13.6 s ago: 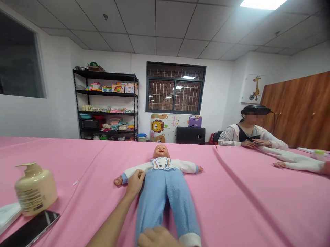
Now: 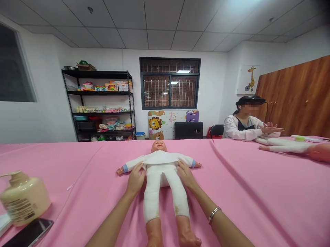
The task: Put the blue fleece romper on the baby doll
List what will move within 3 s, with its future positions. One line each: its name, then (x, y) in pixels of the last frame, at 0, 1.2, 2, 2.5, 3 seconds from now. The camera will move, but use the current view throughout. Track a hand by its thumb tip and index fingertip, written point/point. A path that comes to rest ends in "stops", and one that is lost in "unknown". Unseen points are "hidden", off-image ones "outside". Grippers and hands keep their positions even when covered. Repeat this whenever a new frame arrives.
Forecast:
blue fleece romper: hidden hidden hidden outside (173, 234)
left hand: (143, 171)/(145, 163) (148, 177)/(147, 176) unknown
right hand: (177, 167)/(173, 163) (173, 174)/(173, 168) (182, 176)/(182, 179) (184, 175)/(183, 178) (175, 202)/(167, 214)

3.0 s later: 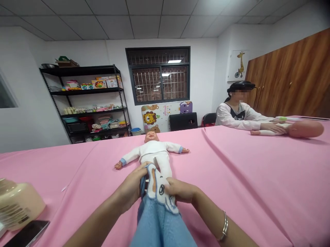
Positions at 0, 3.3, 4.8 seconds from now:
blue fleece romper: (159, 216) (161, 193) (152, 196)
left hand: (154, 166)/(156, 169) (148, 171)/(153, 172) (144, 174)/(145, 164)
right hand: (161, 188)/(156, 200) (166, 162)/(158, 165) (156, 184)/(150, 176)

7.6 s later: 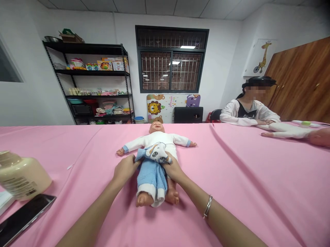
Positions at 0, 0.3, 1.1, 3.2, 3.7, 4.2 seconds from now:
blue fleece romper: (152, 173) (154, 170) (161, 168) (158, 184) (152, 176) (163, 170)
left hand: (143, 159)/(138, 163) (153, 159)/(152, 167) (148, 168)/(150, 159) (150, 166)/(158, 161) (158, 147)/(161, 146) (165, 156)/(166, 149)
right hand: (161, 159)/(157, 153) (160, 159)/(158, 152) (180, 144)/(180, 142) (158, 163)/(156, 163) (165, 167)/(161, 163) (172, 151)/(170, 148)

